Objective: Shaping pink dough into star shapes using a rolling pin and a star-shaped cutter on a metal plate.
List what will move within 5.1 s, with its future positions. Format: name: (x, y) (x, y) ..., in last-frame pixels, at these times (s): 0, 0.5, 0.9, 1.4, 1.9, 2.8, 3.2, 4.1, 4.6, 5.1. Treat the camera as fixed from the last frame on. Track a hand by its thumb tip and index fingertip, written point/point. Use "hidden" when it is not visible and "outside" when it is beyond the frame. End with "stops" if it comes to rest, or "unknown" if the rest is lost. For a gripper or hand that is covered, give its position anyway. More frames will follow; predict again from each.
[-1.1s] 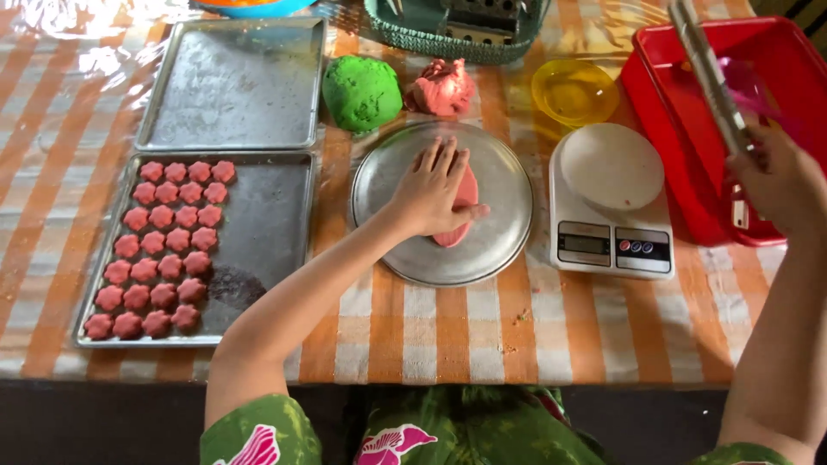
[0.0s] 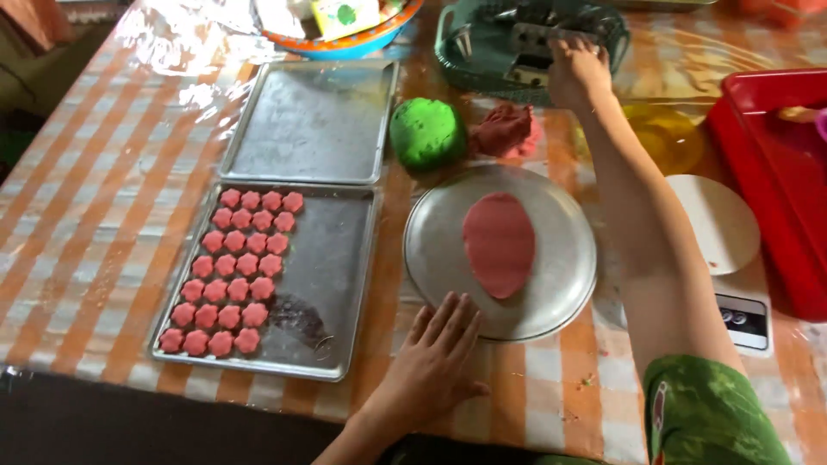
metal star cutter with black handle: (556, 39) (572, 80) (512, 232) (505, 237) (519, 240) (505, 247) (505, 251) (503, 247) (516, 247) (513, 233)
left hand: (488, 392)/(479, 316) (488, 387)/(477, 316) (490, 387)/(478, 314) (490, 386)/(479, 313) (515, 299)/(528, 243) (552, 204)/(561, 196) (547, 211)/(548, 203) (539, 197)/(545, 191) (519, 192)/(567, 156) (508, 219)/(482, 187)
right hand: (562, 69)/(551, 43) (556, 70)/(566, 88) (518, 212)/(512, 223) (502, 224)/(513, 219) (617, 167)/(615, 192) (479, 162)/(490, 177) (493, 173)/(476, 172) unknown

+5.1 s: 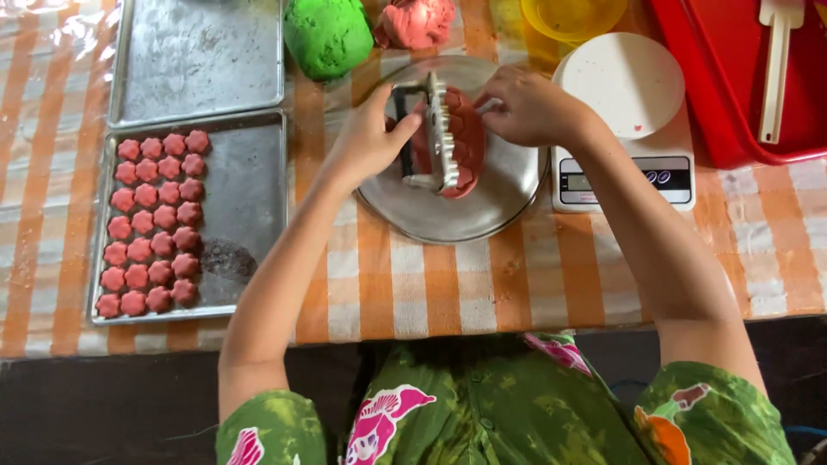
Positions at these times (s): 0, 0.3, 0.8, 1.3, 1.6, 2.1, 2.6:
metal star cutter with black handle: (428, 133) (383, 126) (391, 109) (451, 127) stops
left hand: (414, 116)/(389, 87) (369, 109)/(363, 93) (391, 110)/(386, 55) (455, 117)/(455, 73) (458, 124)/(456, 78) stops

